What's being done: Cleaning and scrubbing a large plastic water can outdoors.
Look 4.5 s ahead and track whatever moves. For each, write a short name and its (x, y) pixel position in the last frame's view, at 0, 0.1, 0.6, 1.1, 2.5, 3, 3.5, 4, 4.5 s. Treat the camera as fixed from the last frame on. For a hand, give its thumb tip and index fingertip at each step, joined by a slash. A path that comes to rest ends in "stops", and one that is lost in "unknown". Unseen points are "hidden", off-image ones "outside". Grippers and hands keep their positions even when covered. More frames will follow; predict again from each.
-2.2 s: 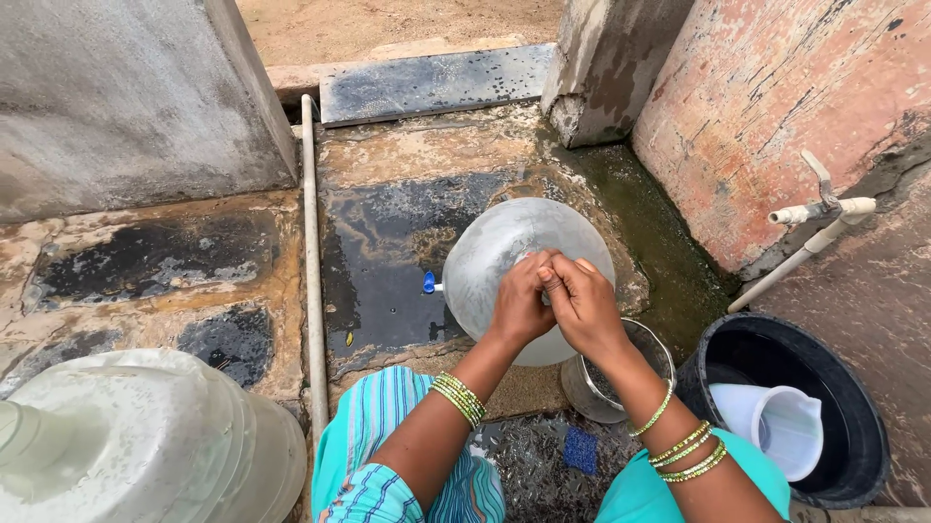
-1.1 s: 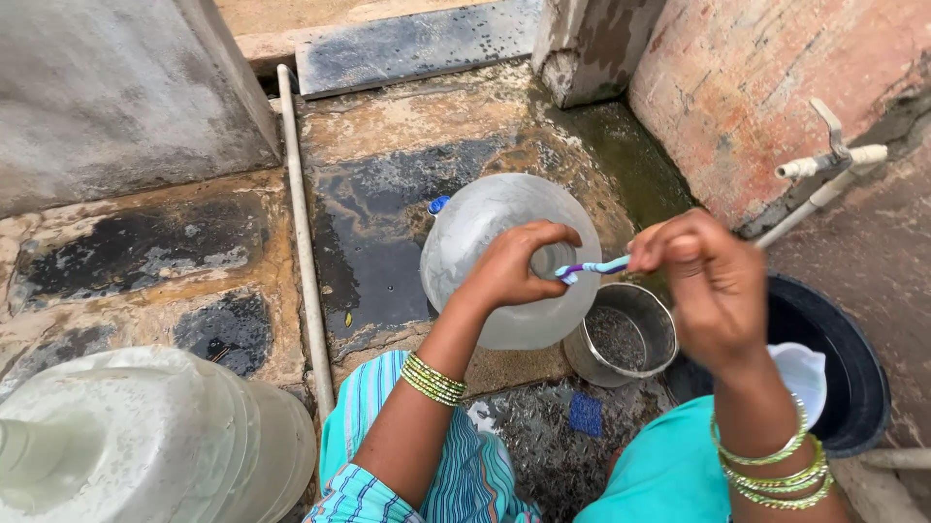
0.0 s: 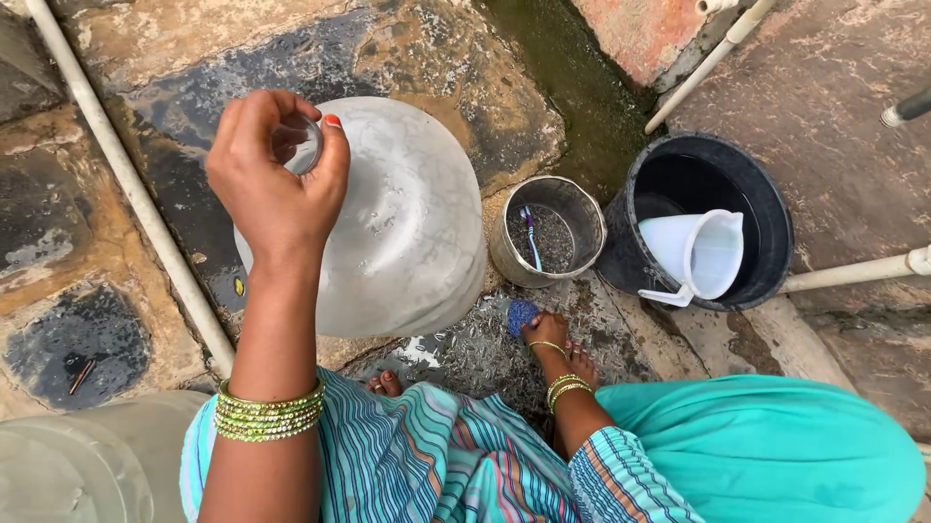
translucent water can with blue tap: (371, 215) (367, 212) (378, 206) (389, 218) (399, 225) (406, 229) (410, 215) (381, 221) (327, 229)
blue scrub pad: (521, 317) (514, 312) (464, 74) (473, 126) (446, 106) (374, 160) (286, 225) (426, 273) (430, 167)
left hand: (318, 120)/(308, 124) (325, 111)/(306, 113) (385, 73)/(340, 52) (425, 100)/(390, 69) (436, 117)/(410, 87) (435, 135)/(419, 84) (433, 127)/(411, 84) (394, 92)/(357, 68) (249, 105)/(233, 109)
right hand: (522, 323)/(536, 319) (519, 318)/(529, 316) (497, 107)/(506, 84) (463, 135)/(480, 120) (444, 124)/(450, 96) (441, 121)/(440, 91) (311, 239)/(289, 184) (409, 309)/(412, 265) (439, 188)/(438, 150)

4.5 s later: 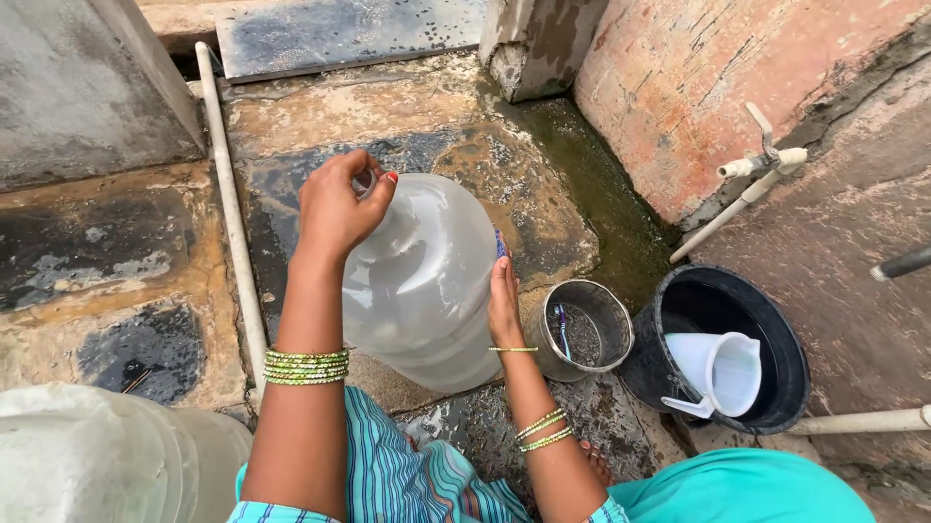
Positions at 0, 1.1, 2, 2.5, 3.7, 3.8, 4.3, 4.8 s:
translucent water can with blue tap: (415, 276) (406, 287) (405, 294) (408, 286) (403, 285) (405, 285) (408, 282) (411, 276)
blue scrub pad: (500, 247) (444, 254) (497, 292) (513, 326) (487, 303) (488, 310) (484, 319) (482, 316)
left hand: (391, 182)/(378, 183) (359, 199)/(343, 191) (357, 210)/(348, 203) (350, 200)/(341, 194) (322, 208)/(311, 199) (325, 205)/(314, 196) stops
right hand: (502, 264)/(503, 239) (452, 297)/(443, 238) (515, 300)/(499, 278) (531, 308)/(515, 303) (496, 322)/(498, 293) (491, 332)/(498, 300) (506, 335)/(498, 313) (492, 334)/(494, 311)

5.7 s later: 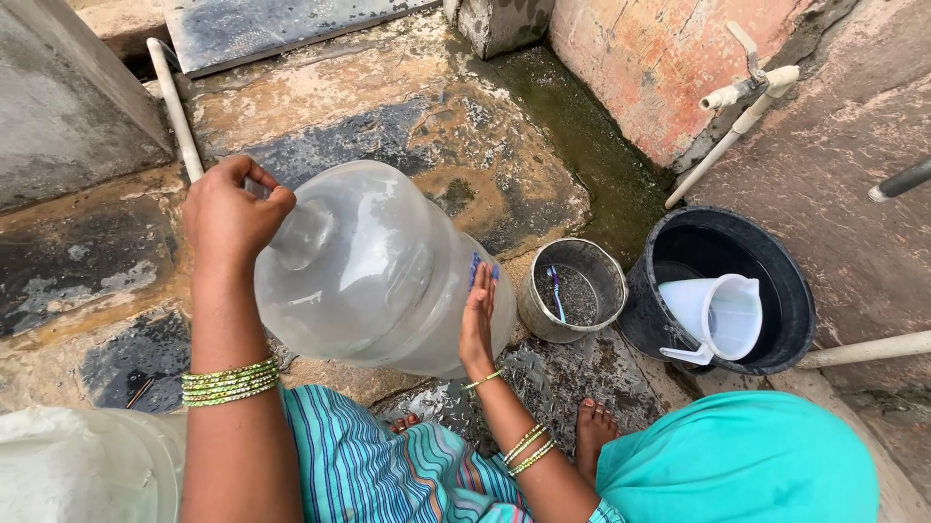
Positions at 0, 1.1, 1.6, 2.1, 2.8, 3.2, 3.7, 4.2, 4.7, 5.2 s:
translucent water can with blue tap: (378, 267) (390, 265) (387, 271) (396, 282) (383, 273) (394, 259) (386, 255) stops
blue scrub pad: (483, 272) (451, 235) (374, 268) (384, 261) (474, 267) (441, 319) (446, 313) (470, 298) (516, 340) (484, 292)
left hand: (282, 197)/(271, 191) (306, 191)/(293, 189) (305, 186)/(290, 183) (325, 189)/(316, 185) (323, 182)/(313, 177) (316, 184)/(304, 180) (306, 184)/(294, 181) (299, 181)/(287, 176) (293, 182)/(273, 182) (283, 198)/(257, 191)
right hand: (479, 297)/(488, 269) (439, 282)/(460, 229) (350, 337)/(348, 283) (379, 302)/(368, 270) (452, 286)/(465, 261) (426, 349)/(440, 313) (430, 354)/(456, 306) (448, 338)/(475, 293) (564, 315)/(518, 317) (478, 324)/(489, 285)

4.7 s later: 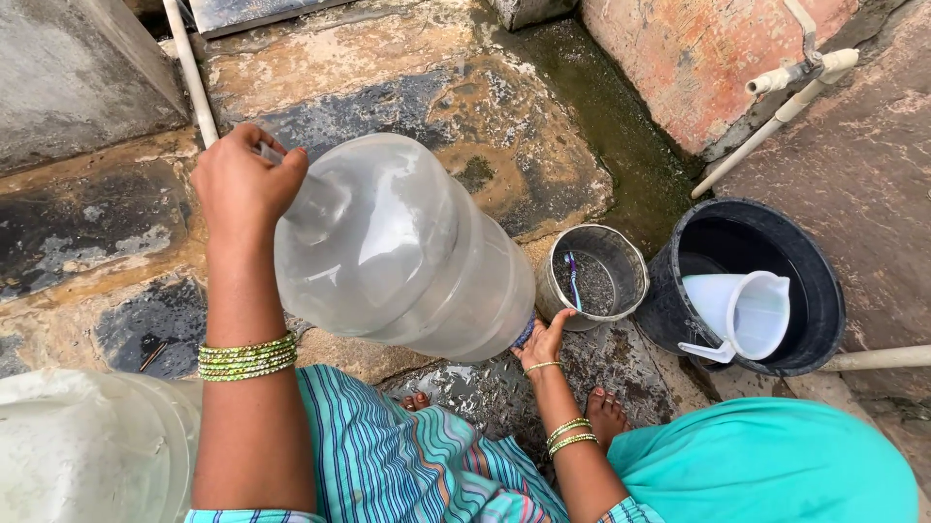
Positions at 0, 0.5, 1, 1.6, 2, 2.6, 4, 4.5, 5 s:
translucent water can with blue tap: (396, 247) (394, 241) (397, 245) (396, 249) (393, 247) (403, 246) (415, 241) stops
blue scrub pad: (524, 333) (495, 284) (507, 294) (510, 320) (425, 337) (416, 325) (447, 301) (406, 187) (302, 238)
left hand: (299, 159)/(279, 158) (289, 176)/(262, 168) (311, 178)/(286, 164) (312, 176)/(288, 163) (316, 168)/(292, 158) (333, 170)/(309, 160) (371, 167)/(341, 143) (371, 162)/(339, 136) (369, 166)/(345, 146)
right hand: (575, 310)/(526, 309) (487, 317)/(500, 277) (498, 310)/(506, 291) (485, 330)/(508, 311) (395, 392)/(424, 334) (394, 387)/(410, 324) (413, 355)/(428, 307) (360, 264)/(393, 193) (306, 292)/(311, 243)

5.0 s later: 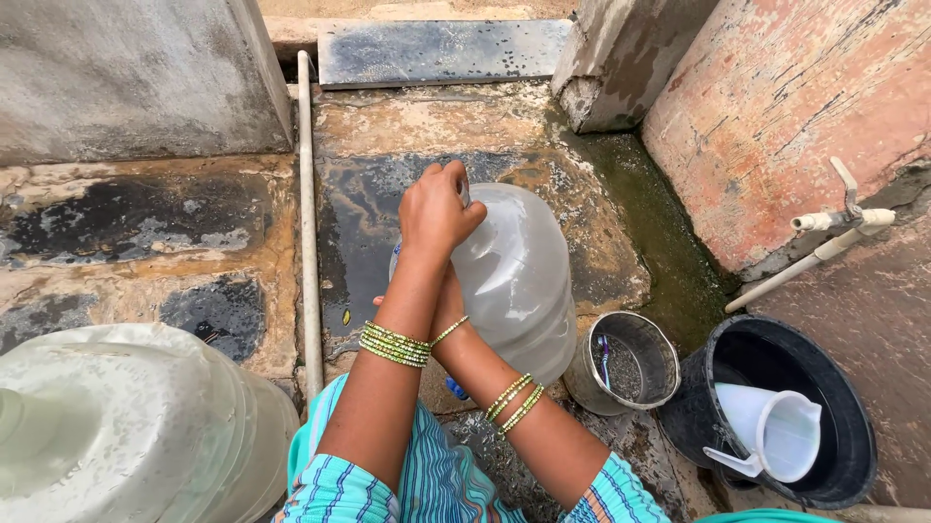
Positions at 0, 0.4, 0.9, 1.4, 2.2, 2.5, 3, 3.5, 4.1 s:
translucent water can with blue tap: (495, 280) (500, 298) (510, 296) (496, 288) (473, 281) (467, 273) (468, 282) (468, 282) (473, 265)
blue scrub pad: (397, 253) (499, 200) (459, 305) (537, 319) (507, 320) (557, 320) (564, 336) (553, 350) (556, 344)
left hand: (474, 206)/(459, 186) (489, 214)/(472, 201) (496, 217)/(479, 203) (477, 185)/(462, 174) (423, 183)/(417, 182) (422, 182)/(417, 180) (420, 206)/(413, 197) (417, 205)/(414, 197) (422, 192)/(416, 184)
right hand: (390, 299)/(402, 259) (455, 271)/(486, 206) (425, 374)/(439, 319) (500, 358)/(542, 312) (494, 359)/(523, 308) (548, 334)/(555, 312) (553, 339)/(559, 327) (540, 363)/(556, 346) (540, 353)/(560, 340)

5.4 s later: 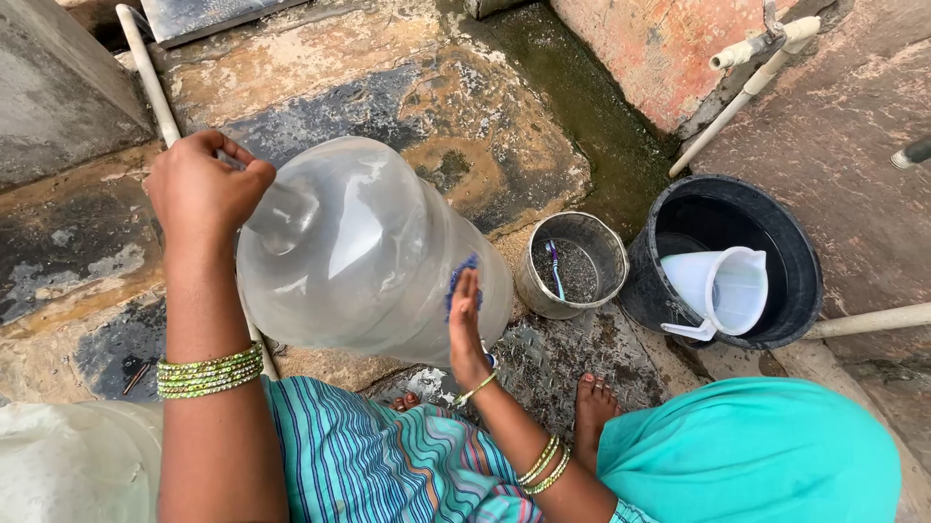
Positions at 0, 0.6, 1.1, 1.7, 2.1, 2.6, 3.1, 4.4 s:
translucent water can with blue tap: (367, 250) (377, 252) (391, 252) (387, 257) (410, 258) (398, 266) (389, 255) (374, 251)
blue scrub pad: (463, 285) (437, 288) (442, 242) (352, 274) (361, 252) (349, 284) (396, 260) (493, 297)
left hand: (259, 176)/(247, 174) (296, 166)/(279, 159) (318, 167)/(301, 161) (333, 159)/(317, 153) (344, 164)/(329, 154) (341, 164)/(326, 156) (320, 162)/(303, 154) (287, 172)/(270, 163)
right hand: (469, 306)/(475, 275) (408, 369)/(446, 283) (421, 323)/(440, 243) (322, 346)/(325, 279) (342, 321)/(336, 258) (337, 349)/(320, 295) (345, 344)/(374, 271) (499, 271)/(498, 266)

